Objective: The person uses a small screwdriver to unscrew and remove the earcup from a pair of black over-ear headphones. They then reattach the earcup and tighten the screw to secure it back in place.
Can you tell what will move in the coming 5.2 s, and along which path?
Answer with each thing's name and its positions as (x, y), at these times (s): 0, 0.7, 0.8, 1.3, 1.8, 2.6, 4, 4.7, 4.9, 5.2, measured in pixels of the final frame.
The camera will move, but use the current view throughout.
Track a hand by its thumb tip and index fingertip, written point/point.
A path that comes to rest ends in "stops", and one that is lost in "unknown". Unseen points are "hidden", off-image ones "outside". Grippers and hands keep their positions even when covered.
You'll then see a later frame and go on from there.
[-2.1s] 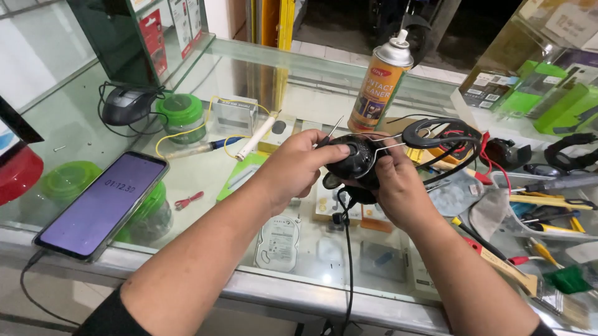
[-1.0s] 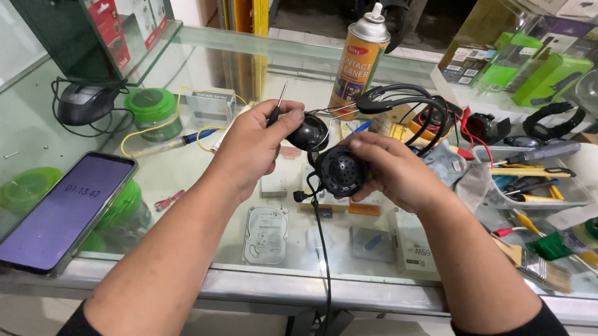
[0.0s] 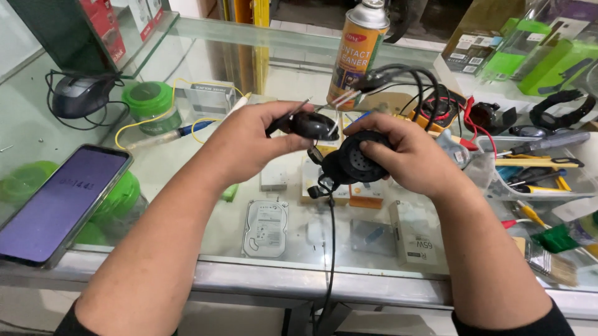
black over-ear headphones: (360, 121) (329, 136) (328, 135) (344, 142) stops
small black-handled screwdriver: (283, 119) (256, 132) (252, 132) (296, 78) (280, 85) (284, 93) (305, 109) (290, 104) (292, 100) (301, 105)
round perforated black earcup plate: (365, 156) (374, 142) (373, 142) (362, 130) (334, 106) (334, 111) (335, 118) (349, 112) (354, 111) (349, 114)
black foam ear pad: (365, 158) (374, 144) (373, 144) (361, 132) (334, 106) (334, 111) (332, 118) (347, 111) (352, 111) (346, 113)
left hand: (309, 143)/(313, 110) (274, 136)/(269, 151) (268, 146)/(258, 155) (313, 84)/(319, 94) (307, 92)/(312, 82) (305, 97)/(310, 104) (324, 124)/(327, 124) (321, 114)/(318, 113) (322, 112)/(319, 123) (329, 116)/(320, 120)
right hand: (365, 144)/(348, 128) (375, 129)/(361, 104) (375, 129)/(362, 106) (367, 127)/(376, 105) (344, 109)/(346, 77) (352, 118)/(344, 101) (335, 148)/(341, 120) (342, 134)/(354, 105) (350, 132)/(363, 104) (354, 134)/(362, 114)

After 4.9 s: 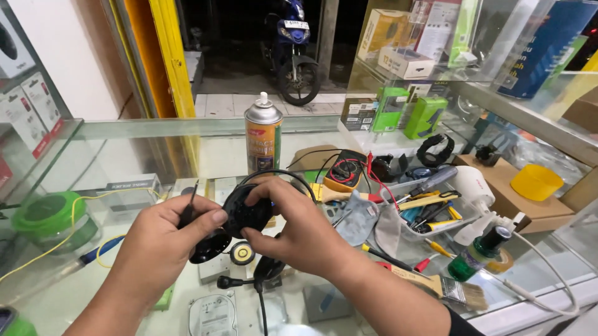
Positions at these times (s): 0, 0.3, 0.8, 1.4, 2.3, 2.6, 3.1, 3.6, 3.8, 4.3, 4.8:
small black-handled screwdriver: (188, 211) (196, 215) (205, 210) (200, 225) (197, 231) (195, 233) (196, 241) (205, 230) (201, 225) stops
round perforated black earcup plate: (248, 210) (241, 217) (239, 228) (209, 275) (214, 257) (215, 251) (244, 245) (237, 217) (238, 225) (243, 225) (231, 232)
black foam ear pad: (246, 210) (238, 217) (236, 229) (209, 275) (214, 257) (215, 251) (242, 245) (235, 217) (235, 226) (240, 226) (227, 233)
left hand: (221, 214)/(221, 224) (226, 219)/(219, 224) (222, 216)/(221, 224) (227, 220)/(238, 225) (208, 273)/(221, 256) (198, 238)/(207, 230) (217, 231)/(229, 223) (238, 228)/(235, 218) (233, 222)/(233, 222) (231, 220)/(231, 230) (221, 217)/(223, 220)
right hand: (247, 232)/(252, 206) (249, 235)/(251, 216) (253, 244)/(253, 220) (247, 234)/(239, 213) (261, 211)/(247, 206) (252, 210)/(237, 203) (259, 242)/(241, 203) (241, 245)/(244, 167) (237, 256)/(245, 165) (230, 255)/(248, 162) (232, 261)/(249, 165)

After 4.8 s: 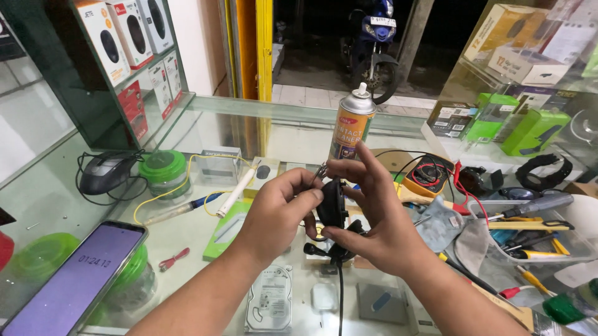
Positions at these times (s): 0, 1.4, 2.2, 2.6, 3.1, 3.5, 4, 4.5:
small black-handled screwdriver: (301, 191) (301, 195) (298, 192) (306, 188) (301, 192) (297, 184) (284, 178) (270, 166)
round perforated black earcup plate: (335, 204) (333, 191) (332, 201) (327, 211) (333, 207) (330, 206) (349, 190) (337, 194)
black foam ear pad: (331, 204) (332, 191) (330, 201) (325, 211) (330, 207) (326, 206) (307, 201) (290, 202)
left hand: (320, 191)/(320, 194) (326, 195)/(326, 187) (313, 191)/(318, 187) (313, 188)/(313, 189) (303, 193)/(307, 189) (306, 187)/(304, 185) (288, 187)/(294, 187) (271, 180)/(282, 177)
right hand: (328, 231)/(359, 147) (327, 223)/(330, 165) (332, 227)/(330, 171) (327, 225)/(327, 188) (325, 222)/(326, 182) (320, 231)/(322, 179) (352, 200)/(347, 159) (352, 200)/(339, 160)

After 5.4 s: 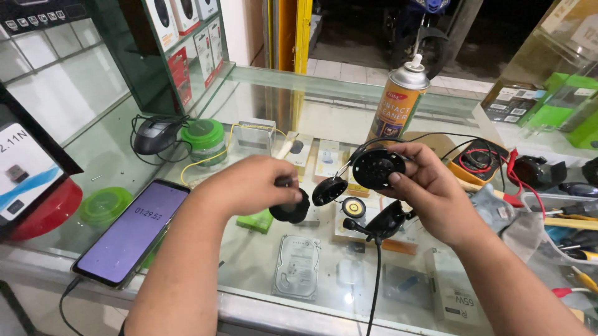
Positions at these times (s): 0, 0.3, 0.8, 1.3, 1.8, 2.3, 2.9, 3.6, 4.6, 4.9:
black over-ear headphones: (368, 191) (368, 191) (368, 191) (369, 189) (372, 191) (379, 190) (382, 187) (373, 196) (398, 160) (386, 153)
small black-handled screwdriver: (282, 181) (286, 194) (289, 149) (271, 151) (293, 155) (319, 174) (326, 186) (335, 202) (350, 180) (330, 166)
round perforated black earcup plate: (378, 169) (375, 171) (366, 179) (277, 179) (281, 207) stops
left hand: (298, 197)/(293, 193) (289, 214)/(282, 211) (308, 154)/(297, 162) (280, 159)/(283, 161) (306, 161)/(308, 156) (329, 180)/(335, 169) (343, 229)/(362, 206) (344, 214)/(346, 215) (379, 200)/(370, 159) (367, 173)/(356, 156)
right hand: (394, 176)/(386, 145) (388, 178)/(381, 146) (386, 181)/(381, 164) (357, 155)/(351, 144) (403, 181)/(384, 185) (399, 226)/(380, 211) (394, 218)/(373, 208) (411, 230)/(389, 207) (381, 181)/(393, 156) (434, 151)/(442, 186)

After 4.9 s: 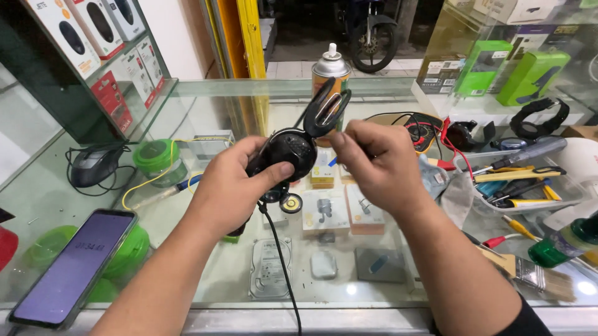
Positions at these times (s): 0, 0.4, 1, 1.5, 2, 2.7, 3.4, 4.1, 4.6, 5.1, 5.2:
black over-ear headphones: (301, 145) (306, 153) (298, 165) (303, 183) (301, 186) (301, 185) (303, 188) (303, 188) (306, 195) stops
small black-handled screwdriver: (254, 166) (245, 192) (229, 237) (229, 257) (219, 260) (223, 256) (227, 258) stops
left hand: (288, 167)/(281, 152) (285, 168)/(293, 155) (228, 253)/(232, 224) (228, 263)/(228, 251) (218, 266)/(217, 259) (222, 265)/(222, 256) (215, 263)/(224, 270) (217, 261)/(223, 257) (223, 269)/(217, 255) stops
right hand: (334, 134)/(353, 166) (300, 192)/(294, 148) (263, 222)/(267, 181) (249, 239)/(236, 208) (247, 242)/(232, 209) (247, 244)/(230, 212) (247, 246)/(230, 213) (248, 248)/(228, 215) (245, 251)/(230, 218) stops

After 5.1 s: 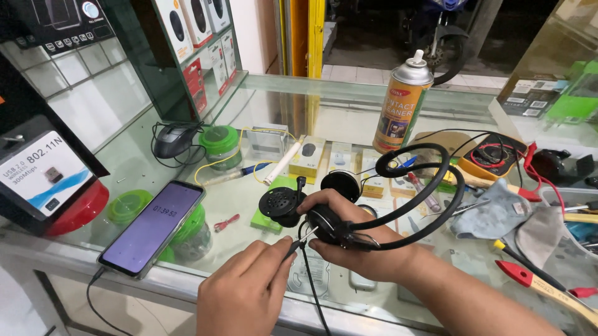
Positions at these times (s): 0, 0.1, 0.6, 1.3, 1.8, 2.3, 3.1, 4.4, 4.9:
black over-ear headphones: (379, 198) (382, 200) (384, 202) (385, 207) (386, 211) (393, 226) (397, 214) (401, 240) (403, 245)
small black-handled screwdriver: (295, 245) (293, 247) (292, 246) (296, 251) (301, 250) (292, 246) (312, 237) (290, 266) (293, 267)
left hand: (290, 253)/(289, 239) (290, 255)/(288, 242) (284, 251)/(285, 256) (294, 258)/(290, 251) (302, 260)/(292, 252) (287, 234)/(292, 270) (298, 248)/(304, 234) (295, 271)/(287, 276) (294, 266)/(291, 293)
right hand: (312, 244)/(304, 213) (313, 243)/(304, 211) (316, 245)/(305, 209) (314, 245)/(301, 215) (317, 247)/(304, 223) (334, 240)/(307, 216) (332, 248)/(321, 223) (315, 254)/(306, 239) (316, 258)/(305, 245)

